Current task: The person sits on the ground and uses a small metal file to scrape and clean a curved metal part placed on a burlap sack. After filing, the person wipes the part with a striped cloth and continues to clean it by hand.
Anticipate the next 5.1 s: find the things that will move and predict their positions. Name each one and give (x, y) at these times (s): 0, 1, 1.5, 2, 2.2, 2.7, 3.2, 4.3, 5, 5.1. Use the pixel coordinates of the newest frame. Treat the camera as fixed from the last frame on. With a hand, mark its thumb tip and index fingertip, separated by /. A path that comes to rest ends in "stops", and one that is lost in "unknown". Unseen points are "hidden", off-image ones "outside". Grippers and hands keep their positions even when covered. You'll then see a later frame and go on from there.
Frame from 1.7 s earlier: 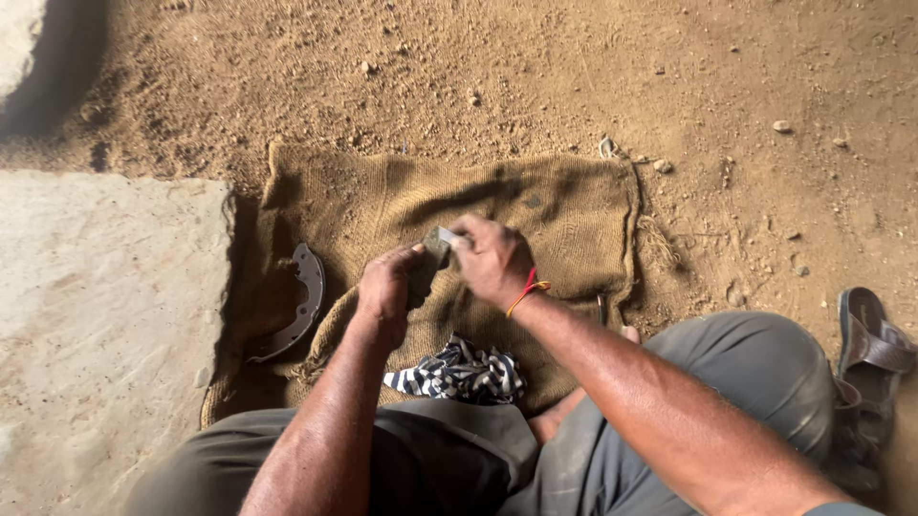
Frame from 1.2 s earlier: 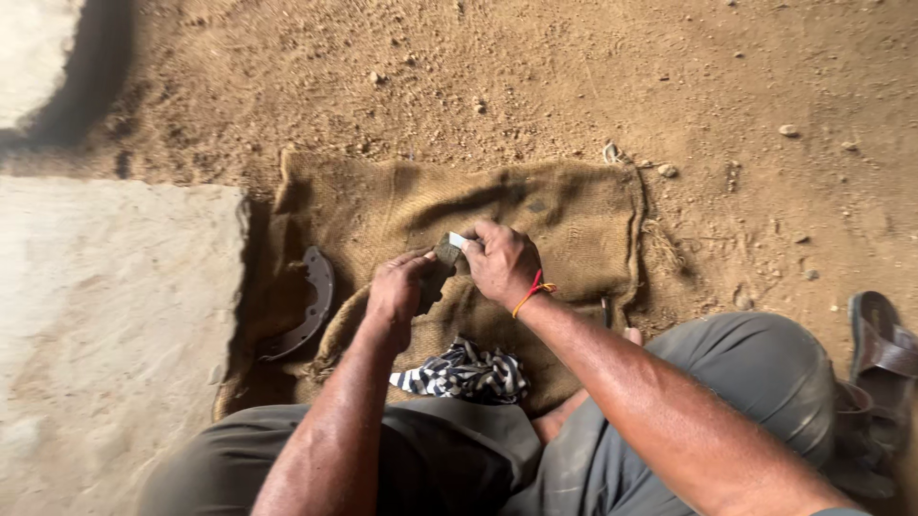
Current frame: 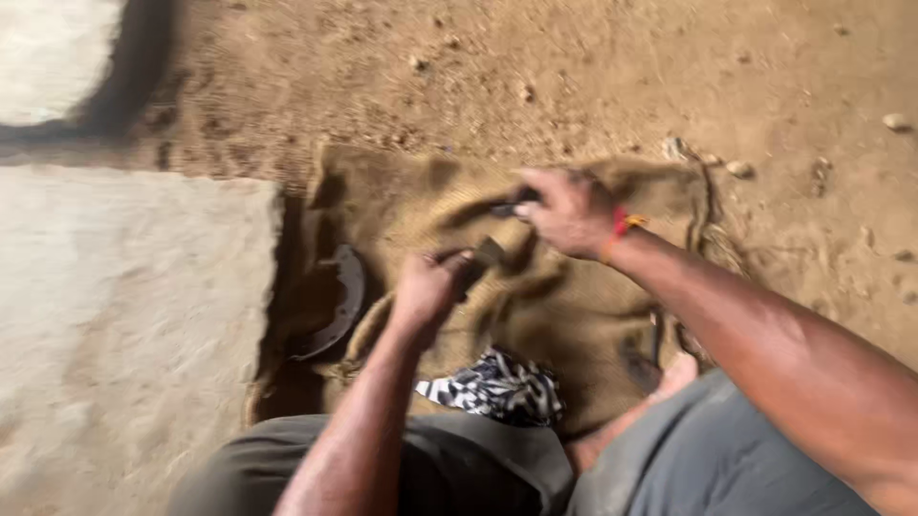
curved brake shoe with worn lining: (475, 264) (469, 250) (467, 258) (469, 253) (468, 256) (464, 260) (457, 240) (468, 247) stops
short flat metal blade: (506, 209) (493, 231) (492, 235) (496, 231) (495, 235) (485, 238) (503, 231) (501, 235) (490, 231) (492, 234)
left hand: (470, 253)/(479, 253) (445, 246)/(466, 258) (450, 257)/(467, 268) (442, 254)/(461, 264) (437, 256)/(457, 268) (443, 255)/(462, 269) (435, 230)/(443, 240) stops
right hand: (514, 203)/(517, 196) (501, 227)/(504, 234) (493, 229)/(509, 236) (501, 233)/(504, 235) (499, 232)/(504, 237) (492, 235)/(496, 236) (508, 229)/(513, 227) (500, 230)/(509, 239) stops

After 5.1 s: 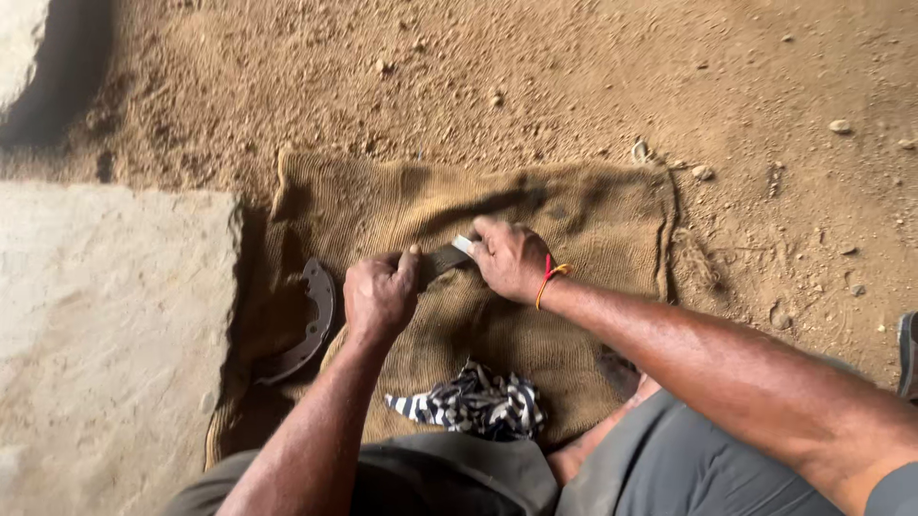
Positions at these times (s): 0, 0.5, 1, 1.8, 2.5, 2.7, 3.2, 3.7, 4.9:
curved brake shoe with worn lining: (439, 262) (438, 257) (433, 248) (429, 246) (429, 245) (429, 247) (423, 247) (417, 247) (407, 254)
short flat metal blade: (465, 247) (460, 241) (468, 231) (452, 244) (442, 251) (461, 235) (475, 206) (520, 232) (542, 255)
thin dark metal file: hidden hidden hidden hidden hidden hidden (623, 351) (623, 351) (643, 349)
left hand: (413, 244)/(415, 259) (414, 243)/(419, 264) (413, 243)/(429, 260) (406, 242)/(424, 250) (404, 240)/(420, 250) (408, 240)/(423, 250) (399, 237)/(414, 247) (408, 243)/(419, 259) (427, 284)/(406, 274)
right hand: (471, 245)/(477, 247) (464, 242)/(472, 243) (475, 234)/(468, 228) (455, 244)/(450, 242) (446, 253)/(443, 242) (461, 241)/(458, 235) (477, 212)/(476, 208) (526, 232)/(517, 226) (626, 322)/(635, 319)

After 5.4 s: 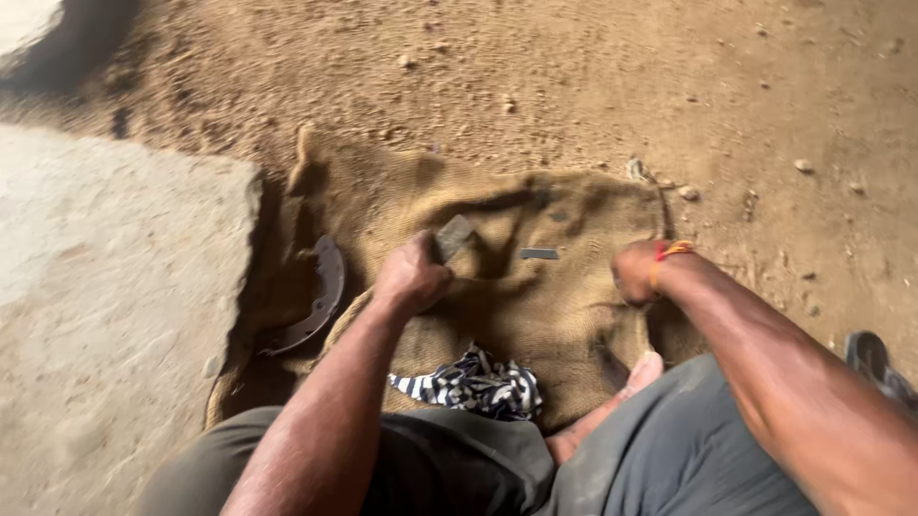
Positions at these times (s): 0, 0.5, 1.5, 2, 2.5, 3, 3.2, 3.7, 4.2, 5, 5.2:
thin dark metal file: (619, 289) (617, 184) (460, 238) (458, 231) (467, 233) (464, 226) (470, 223) (466, 236) (469, 232) (461, 234) (454, 222)
left hand: (439, 275)/(432, 246) (440, 273)/(431, 261) (425, 261)/(425, 256) (428, 260)/(422, 262) (428, 254)/(421, 256) (427, 261)/(423, 260) (420, 252)/(418, 260) (422, 264)/(416, 259) (422, 263)/(419, 266) (415, 248)/(411, 253) (416, 258)/(415, 253)
right hand: (627, 286)/(633, 286) (613, 201)/(614, 183) (460, 243)/(466, 242) (457, 231)/(467, 234) (470, 233)/(479, 238) (465, 226)/(470, 229) (472, 220)/(474, 225) (467, 240)/(473, 247) (472, 232)/(477, 240) (453, 235)/(461, 240) (457, 224)/(462, 227)

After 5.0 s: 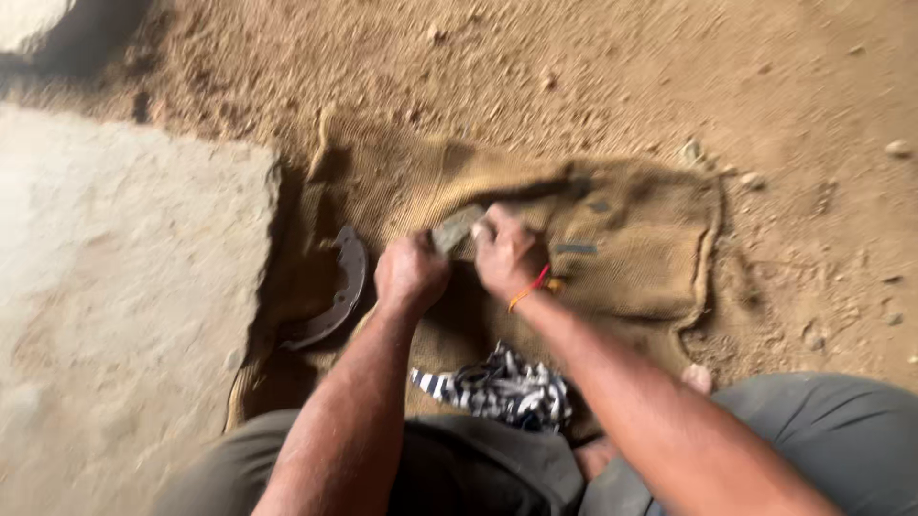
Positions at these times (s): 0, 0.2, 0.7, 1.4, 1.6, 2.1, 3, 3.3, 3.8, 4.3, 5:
curved brake shoe with worn lining: (453, 231) (453, 233) (451, 231) (453, 233) (452, 232) (453, 233) (478, 225) (475, 227) (476, 223) (470, 222) (469, 218)
left hand: (434, 241)/(430, 244) (435, 251)/(435, 245) (435, 259)/(436, 252) (439, 260)/(437, 252) (441, 261)/(435, 252) (456, 262)/(436, 259) (490, 260)/(466, 252) (483, 261)/(464, 248) (491, 254)/(458, 236) (486, 247)/(464, 244) (482, 251)/(447, 226)
right hand: (475, 226)/(484, 231) (479, 214)/(485, 217) (477, 216)/(481, 219) (479, 218)/(482, 221) (479, 216)/(484, 222) (484, 215)/(490, 221) (496, 237)/(498, 237) (493, 216)/(494, 223) (487, 239)/(489, 238) stops

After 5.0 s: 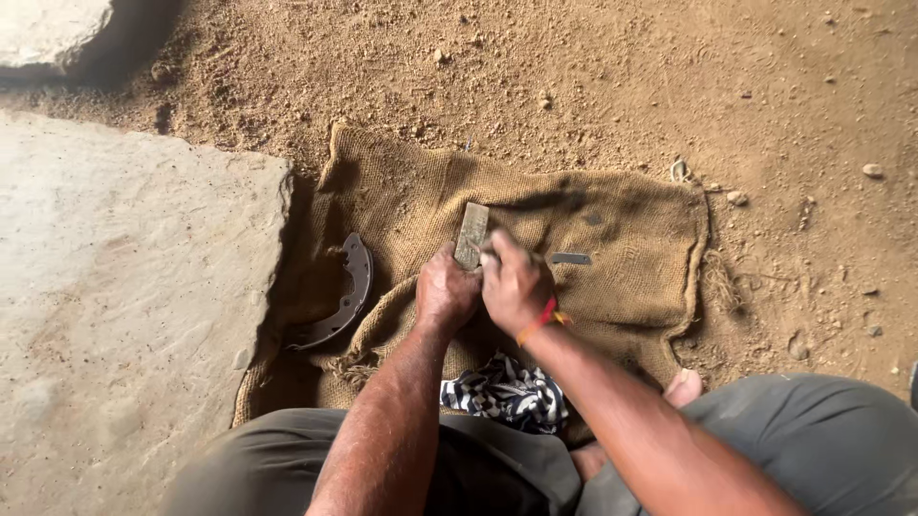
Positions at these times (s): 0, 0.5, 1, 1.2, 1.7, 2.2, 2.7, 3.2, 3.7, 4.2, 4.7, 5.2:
thin dark metal file: (480, 251) (483, 255) (486, 240) (490, 249) (497, 251) (506, 245) (488, 235) (488, 244) (491, 240) (480, 253) (475, 244) (471, 257)
left hand: (482, 269)/(449, 245) (484, 272)/(459, 265) (480, 275)/(461, 264) (482, 272)/(460, 265) (482, 274)/(460, 263) (482, 273)/(463, 267) (480, 285)/(447, 258) (477, 282)/(458, 272) (479, 279)/(457, 267) (484, 265)/(459, 258) (481, 267)/(459, 258) (487, 268)/(461, 265)
right hand: (486, 252)/(487, 252) (491, 260)/(493, 258) (495, 242)/(496, 243) (498, 253)/(498, 250) (501, 254)/(502, 253) (515, 248)/(517, 248) (498, 237)/(496, 237) (495, 247)/(498, 247) (499, 243)/(501, 245) (482, 251)/(482, 250) (476, 242)/(479, 242) (478, 259)/(481, 256)

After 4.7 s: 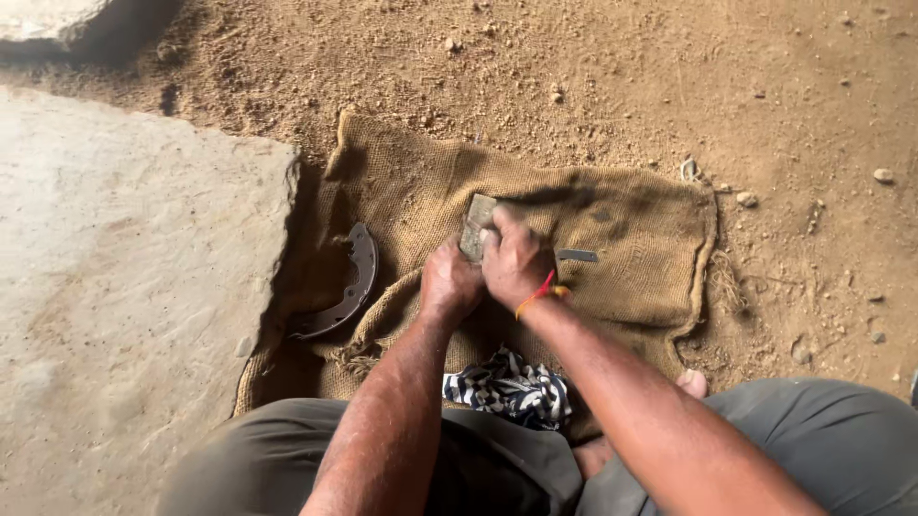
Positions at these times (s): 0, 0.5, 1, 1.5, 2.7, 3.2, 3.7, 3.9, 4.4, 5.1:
thin dark metal file: (483, 232) (479, 246) (487, 230) (497, 263) (476, 242) (496, 246) (494, 259) (498, 231) (500, 220) (487, 231)
left hand: (488, 256)/(466, 246) (494, 257)/(469, 253) (491, 285)/(470, 261) (486, 281)/(470, 271) (487, 269)/(470, 251) (482, 282)/(470, 266) (485, 281)/(471, 264) (485, 282)/(471, 266) (483, 283)/(470, 267) (487, 274)/(470, 257)
right hand: (485, 230)/(488, 230) (486, 248)/(489, 245) (496, 233)/(499, 232) (505, 258)/(506, 254) (481, 242)/(485, 238) (501, 248)/(501, 250) (499, 259)/(502, 258) (508, 234)/(510, 234) (508, 224)/(510, 227) (496, 236)/(500, 235)

